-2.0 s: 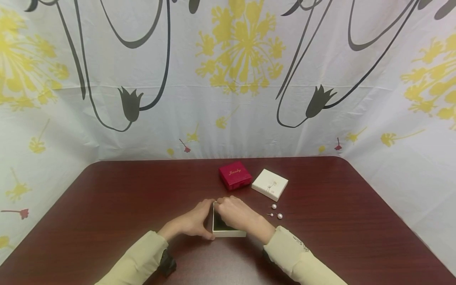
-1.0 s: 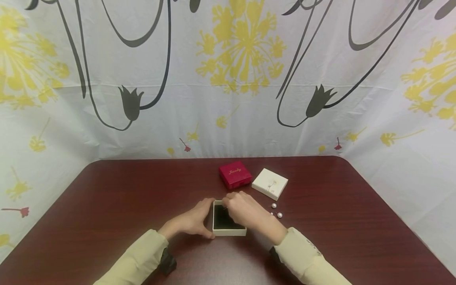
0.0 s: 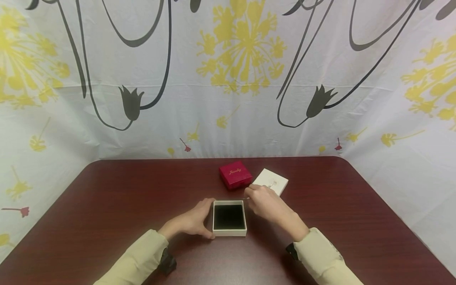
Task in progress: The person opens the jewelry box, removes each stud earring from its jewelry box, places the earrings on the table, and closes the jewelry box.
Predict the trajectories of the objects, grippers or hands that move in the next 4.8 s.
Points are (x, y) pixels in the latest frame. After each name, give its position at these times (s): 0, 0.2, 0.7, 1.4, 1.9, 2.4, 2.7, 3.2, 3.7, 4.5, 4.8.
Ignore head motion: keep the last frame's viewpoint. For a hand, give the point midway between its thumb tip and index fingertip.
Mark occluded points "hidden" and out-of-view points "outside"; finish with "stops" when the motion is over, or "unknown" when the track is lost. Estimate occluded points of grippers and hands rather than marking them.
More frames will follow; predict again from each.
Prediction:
small pearl stud earring: (248, 199) (252, 199) (261, 202) hidden hidden (263, 215) (263, 215) stops
right hand: (253, 199) (256, 200) (266, 202) (272, 210) (273, 214) (273, 216) (273, 216) (270, 209) (270, 189) (271, 184) (271, 188)

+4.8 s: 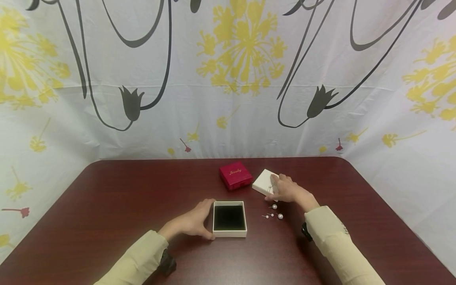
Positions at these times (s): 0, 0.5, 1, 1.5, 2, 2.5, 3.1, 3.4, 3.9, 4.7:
white jewelry box lid: (268, 184) (268, 184) (268, 183) (260, 182) (243, 191) (233, 207) (230, 216) stops
right hand: (272, 188) (276, 191) (278, 189) (268, 185) (252, 194) (241, 208) (237, 216) (236, 217) (237, 219) (237, 221)

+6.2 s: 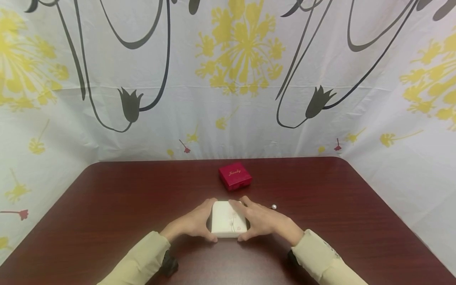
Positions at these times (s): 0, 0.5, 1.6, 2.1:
white jewelry box lid: (229, 219) (218, 210) (196, 185) hidden
left hand: (222, 221) (212, 212) (192, 191) unknown
right hand: (238, 221) (230, 210) (215, 187) unknown

